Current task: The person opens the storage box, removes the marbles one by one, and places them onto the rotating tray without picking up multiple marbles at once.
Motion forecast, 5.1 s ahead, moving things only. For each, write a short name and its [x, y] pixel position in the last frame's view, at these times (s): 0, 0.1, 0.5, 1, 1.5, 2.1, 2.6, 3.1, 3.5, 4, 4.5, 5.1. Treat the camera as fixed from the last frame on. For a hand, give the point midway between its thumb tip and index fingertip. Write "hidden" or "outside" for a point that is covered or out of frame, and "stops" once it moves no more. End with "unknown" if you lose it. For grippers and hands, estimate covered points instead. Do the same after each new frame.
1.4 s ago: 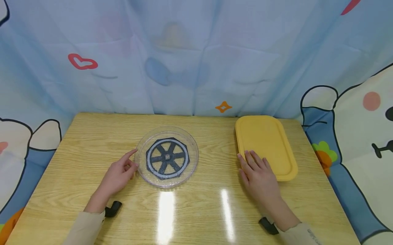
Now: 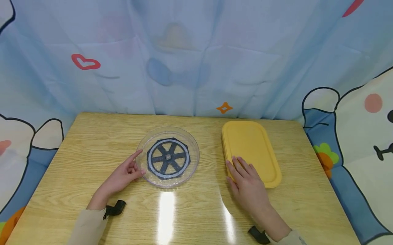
yellow box lid: [251, 154] [252, 154] [251, 154] [257, 147] [282, 140] [299, 151] [295, 154] [292, 158] stops
right hand: [237, 168] [237, 169] [239, 168] [257, 159] [306, 145] [343, 157] [331, 164] [326, 167] [325, 158] [297, 133] [254, 128] [235, 136]

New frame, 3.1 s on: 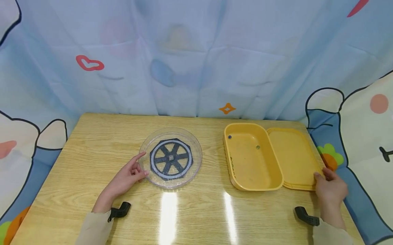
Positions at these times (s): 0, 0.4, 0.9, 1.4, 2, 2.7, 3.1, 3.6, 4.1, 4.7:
blue marble: [230, 137] [230, 137] [230, 137] [230, 137] [228, 140] [228, 139] [231, 130] [204, 140] [184, 161] [176, 181]
right hand: [330, 168] [329, 159] [301, 134] [257, 129] [238, 137] [237, 138] [240, 130] [215, 140] [197, 157] [236, 139]

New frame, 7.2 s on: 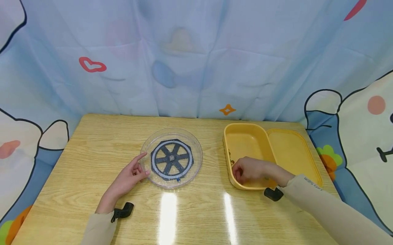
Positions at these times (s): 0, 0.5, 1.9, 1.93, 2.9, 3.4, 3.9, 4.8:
blue marble: hidden [234, 173] [193, 156] [192, 156] [192, 175] stops
right hand: [250, 179] [245, 172] [205, 155] [204, 156] [218, 143] [244, 129] [243, 134] [239, 137]

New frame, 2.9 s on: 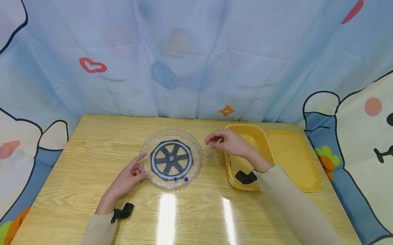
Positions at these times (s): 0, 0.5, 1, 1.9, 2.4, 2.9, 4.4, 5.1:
clear green marble: hidden [232, 138] [232, 138] [230, 138] [234, 133] [216, 135] [180, 173] [180, 173]
right hand: [217, 144] [243, 130] [242, 135] [239, 138] [242, 131] [225, 136] [199, 156] [236, 135]

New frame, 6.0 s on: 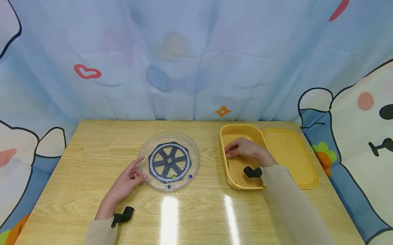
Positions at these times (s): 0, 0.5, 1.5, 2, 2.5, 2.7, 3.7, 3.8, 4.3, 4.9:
clear amber marble: [227, 155] [227, 156] [230, 147] [212, 150] [189, 165] [187, 167] hidden hidden hidden hidden
right hand: [235, 153] [236, 155] [239, 144] [221, 149] [200, 163] [198, 165] [224, 148] [230, 147] [238, 153] [237, 158]

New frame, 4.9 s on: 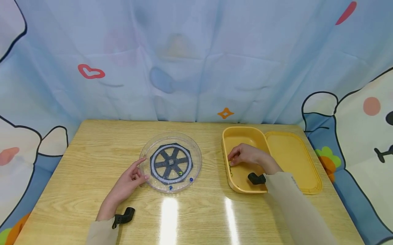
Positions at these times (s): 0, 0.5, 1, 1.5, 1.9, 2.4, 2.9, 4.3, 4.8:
clear yellow marble: [230, 165] [230, 164] [233, 159] [230, 150] [210, 156] [189, 169] [185, 175] [174, 179] [174, 179]
right hand: [239, 161] [239, 162] [242, 156] [240, 149] [222, 155] [201, 169] [196, 173] [245, 149] [241, 168]

